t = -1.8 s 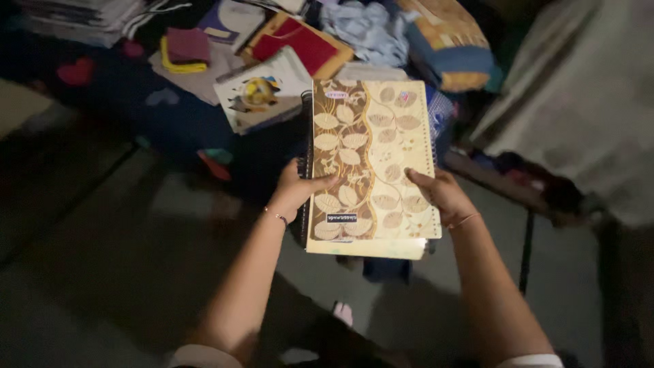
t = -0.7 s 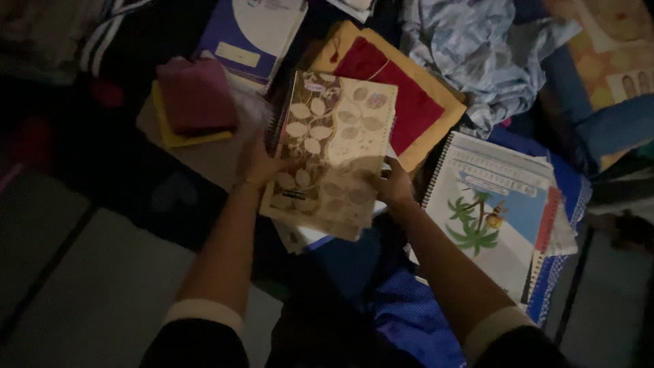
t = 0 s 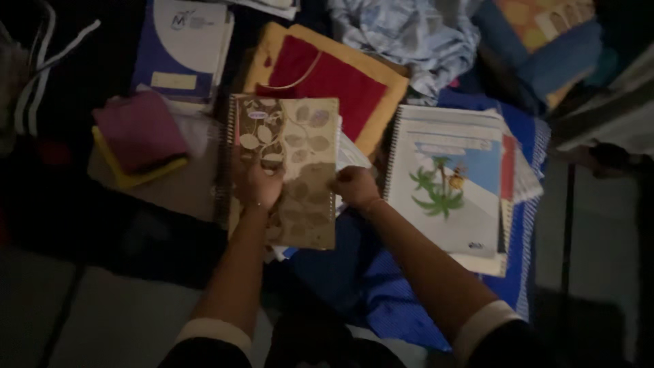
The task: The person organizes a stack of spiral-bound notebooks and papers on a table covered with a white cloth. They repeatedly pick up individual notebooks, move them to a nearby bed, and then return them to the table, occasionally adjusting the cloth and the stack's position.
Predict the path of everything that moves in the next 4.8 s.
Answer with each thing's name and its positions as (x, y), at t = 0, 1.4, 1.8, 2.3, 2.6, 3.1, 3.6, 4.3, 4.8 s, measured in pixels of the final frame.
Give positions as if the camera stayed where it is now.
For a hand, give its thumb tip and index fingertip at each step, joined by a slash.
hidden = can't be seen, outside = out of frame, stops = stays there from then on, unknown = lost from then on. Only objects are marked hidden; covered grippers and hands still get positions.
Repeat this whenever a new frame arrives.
leaf-patterned notebook: (284, 172) outside outside outside outside outside outside outside outside
left hand: (283, 166)/(257, 145) outside outside outside outside outside outside outside outside
right hand: (331, 183)/(336, 179) outside outside outside outside outside outside outside outside

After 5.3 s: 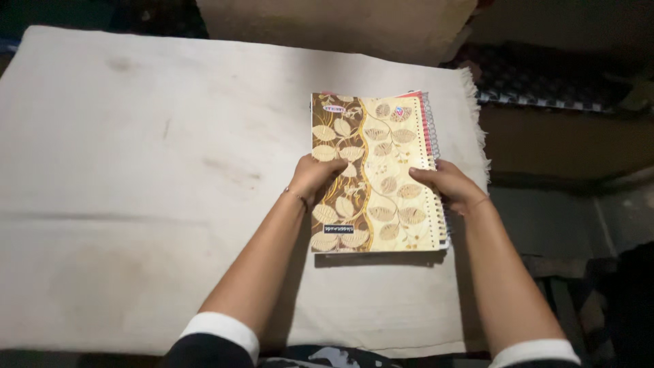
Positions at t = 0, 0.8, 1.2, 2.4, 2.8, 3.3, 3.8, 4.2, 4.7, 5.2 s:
leaf-patterned notebook: (374, 173) (84, 312) outside hidden hidden hidden hidden hidden hidden hidden
red and cream spiral notebook stack with blue back: (380, 174) (41, 345) outside hidden hidden hidden hidden hidden hidden hidden
left hand: (344, 162)/(342, 164) (15, 341)/(21, 317) outside unknown
right hand: (411, 171)/(411, 171) (135, 282)/(155, 259) outside unknown

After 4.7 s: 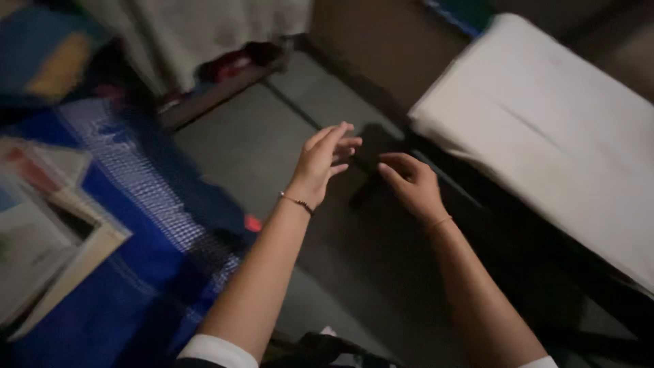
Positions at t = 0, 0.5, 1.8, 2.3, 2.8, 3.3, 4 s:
white tablecloth: (557, 143) (557, 143) (550, 171) (546, 171) (551, 168) (584, 186) (550, 175)
left hand: (341, 126)/(353, 129) (413, 111)/(411, 106) (401, 115)/(391, 113) (398, 98)/(393, 101) (417, 96)/(410, 100) (494, 105)/(498, 107) (520, 123)/(528, 124)
right hand: (382, 170)/(383, 160) (527, 168)/(531, 164) (429, 110)/(425, 108) (435, 98)/(432, 96) (436, 102)/(436, 99) (510, 119)/(501, 117) (639, 201)/(627, 200)

